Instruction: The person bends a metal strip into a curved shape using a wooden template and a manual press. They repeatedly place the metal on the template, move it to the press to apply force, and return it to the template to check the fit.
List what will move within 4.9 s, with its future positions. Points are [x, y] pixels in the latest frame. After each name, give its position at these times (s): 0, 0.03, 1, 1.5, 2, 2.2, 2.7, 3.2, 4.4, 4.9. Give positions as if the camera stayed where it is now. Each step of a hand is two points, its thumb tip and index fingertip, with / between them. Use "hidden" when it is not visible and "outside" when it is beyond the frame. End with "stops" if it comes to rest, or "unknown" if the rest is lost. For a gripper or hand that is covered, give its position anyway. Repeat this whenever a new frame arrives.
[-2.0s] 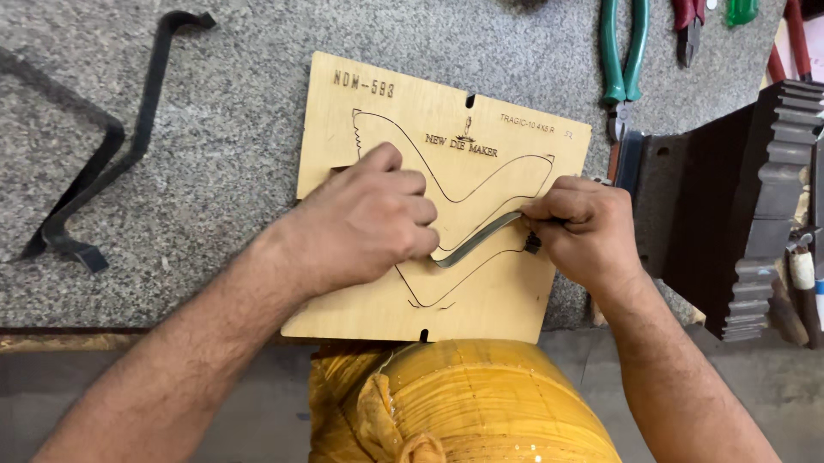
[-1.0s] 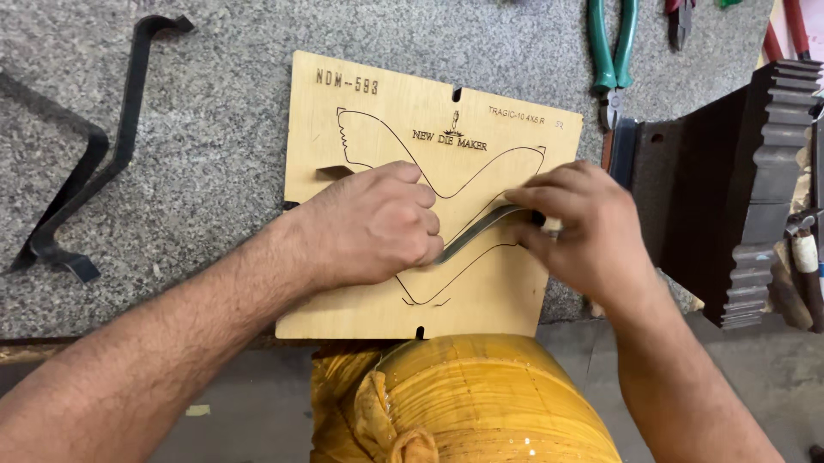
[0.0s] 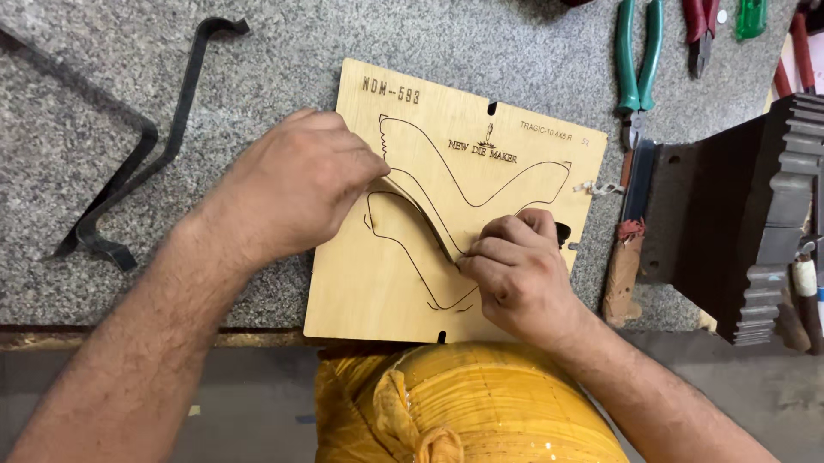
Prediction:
curved metal strip with serrated end: [453, 257] [453, 257] [455, 257] [450, 255] [471, 257] [522, 238] outside outside outside outside
long steel press lever: hidden hidden hidden hidden hidden hidden outside [768, 421] [716, 442] [717, 439]
left hand: [371, 188]/[379, 172] [371, 187]/[378, 173] [372, 186]/[388, 159] [380, 202]/[388, 173] [474, 276]/[463, 247] [534, 248]/[520, 220] outside outside [823, 221]/outside [819, 218]/outside
right hand: [489, 270]/[465, 265] [489, 270]/[465, 264] [489, 271]/[466, 267] [486, 268]/[465, 264] [501, 278]/[489, 272] [550, 306]/[534, 273] outside [749, 448]/outside outside outside

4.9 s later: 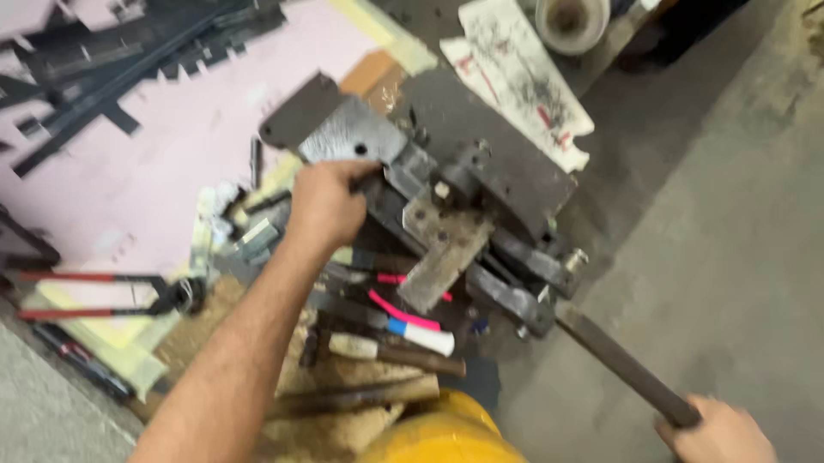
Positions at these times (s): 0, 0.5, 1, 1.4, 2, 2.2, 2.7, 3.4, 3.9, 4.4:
curved metal strip with serrated end: [373, 175] [374, 172] [369, 184] [348, 188] outside outside outside outside outside outside
long steel press lever: [631, 369] [636, 361] [644, 369] [632, 346] hidden hidden hidden hidden hidden hidden
left hand: [362, 193]/[382, 163] [353, 205]/[389, 163] [348, 202]/[386, 168] [320, 210]/[376, 169] outside outside outside outside outside outside
right hand: [663, 431]/[675, 423] [668, 428]/[679, 418] [670, 429]/[678, 414] [667, 409]/[677, 399] [450, 462]/[450, 446] outside outside outside outside outside

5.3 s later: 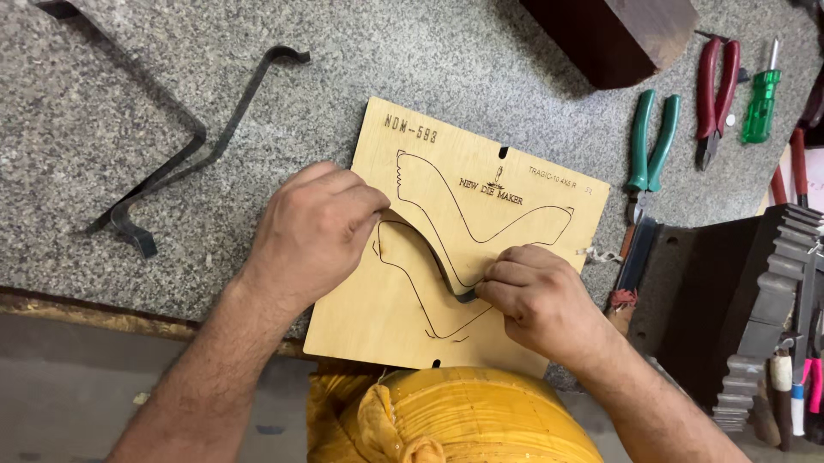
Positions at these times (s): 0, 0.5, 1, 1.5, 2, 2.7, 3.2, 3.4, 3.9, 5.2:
curved metal strip with serrated end: [462, 296] [466, 297] [552, 368] [677, 383] [666, 404] [483, 342] [473, 300] stops
left hand: [377, 209]/[380, 202] [375, 255]/[371, 236] [459, 331]/[473, 329] [642, 412]/[649, 386] [653, 443]/[671, 429] [423, 301]/[431, 308] [431, 253]/[419, 266] [435, 257]/[420, 267] [427, 242]/[436, 244] [482, 308]/[453, 256]
right hand: [508, 301]/[483, 290] [510, 303]/[486, 291] [590, 362]/[583, 351] [740, 406]/[688, 376] [722, 373]/[663, 383] [533, 375]/[541, 353] [495, 313]/[480, 297] [498, 310]/[480, 298] [504, 310]/[478, 296] [493, 348]/[484, 318]

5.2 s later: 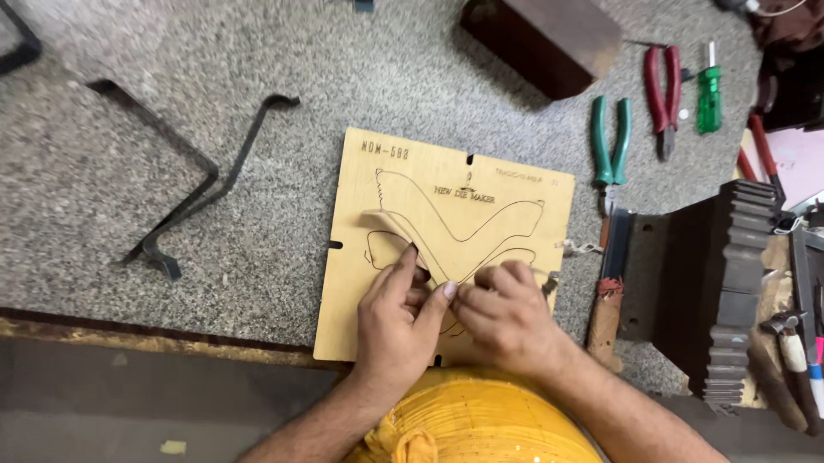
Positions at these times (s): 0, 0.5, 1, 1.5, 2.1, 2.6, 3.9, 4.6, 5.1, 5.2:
curved metal strip with serrated end: [439, 283] [553, 293] outside outside outside outside outside outside [691, 357] [540, 349]
left hand: [447, 287]/[420, 243] [551, 269]/[565, 239] outside [818, 274]/outside [804, 275]/outside [794, 268]/outside [785, 263]/[822, 288] outside [676, 305]/[690, 263] [534, 313]/[527, 274]
right hand: [464, 324]/[452, 296] [598, 436]/[611, 379] outside outside outside outside outside outside outside outside

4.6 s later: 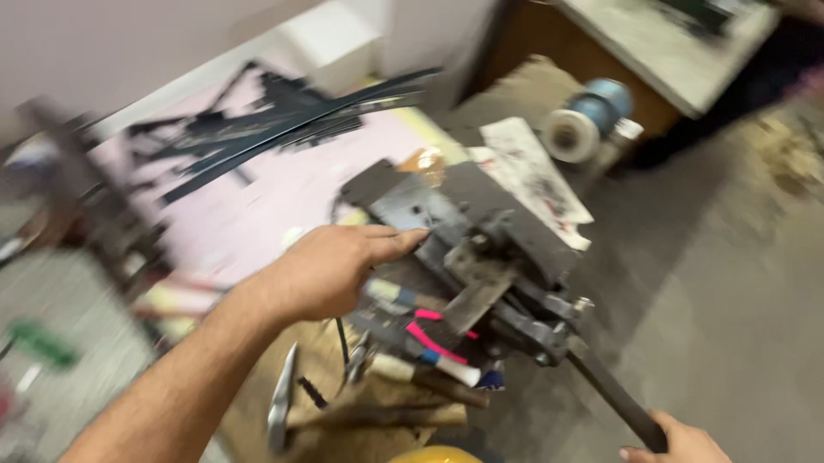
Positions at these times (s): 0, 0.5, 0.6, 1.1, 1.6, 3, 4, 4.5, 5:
curved metal strip with serrated end: [339, 322] outside outside outside outside outside outside [321, 296] [403, 205]
long steel press lever: [621, 399] hidden hidden hidden hidden hidden hidden [604, 377] [601, 381]
left hand: [348, 276]/[418, 234] outside outside outside outside outside outside [333, 292]/[336, 273] [394, 212]/[399, 204]
right hand: [624, 441]/[646, 412] outside/[414, 439] outside outside outside outside outside [586, 402]/[617, 396] [629, 419]/[666, 431]

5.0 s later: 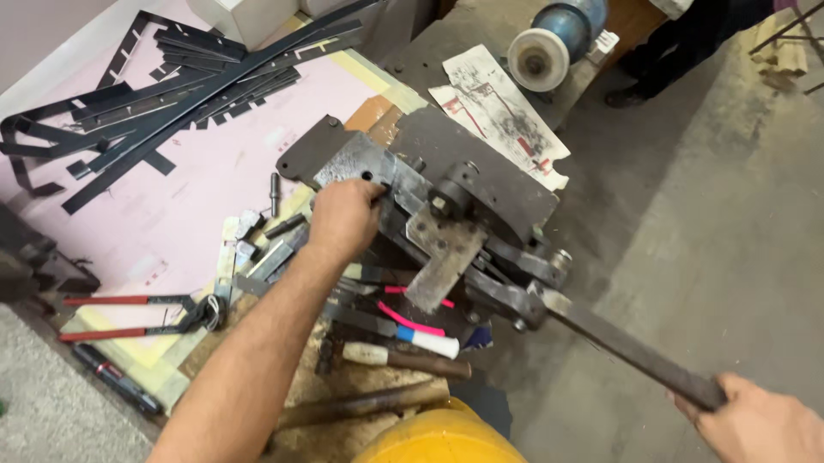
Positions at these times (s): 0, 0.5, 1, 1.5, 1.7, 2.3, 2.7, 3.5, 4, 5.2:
curved metal strip with serrated end: [385, 193] [379, 191] [378, 190] [389, 193] [393, 195] [376, 236] [406, 185] outside outside outside
long steel press lever: [637, 354] [656, 365] [665, 359] [665, 362] [666, 366] [684, 373] [677, 379] [566, 393] hidden hidden
left hand: [377, 203]/[381, 192] [372, 204]/[387, 188] [361, 215]/[387, 192] [355, 218]/[394, 196] [358, 218]/[397, 195] [388, 192]/[405, 190] [387, 185]/[405, 186] outside outside outside
right hand: [671, 396]/[714, 406] [679, 414]/[699, 417] [693, 407]/[709, 403] [698, 420]/[711, 419] [689, 414]/[703, 409] [728, 420]/[755, 428] [712, 426]/[737, 431] [507, 401]/[525, 378] outside outside

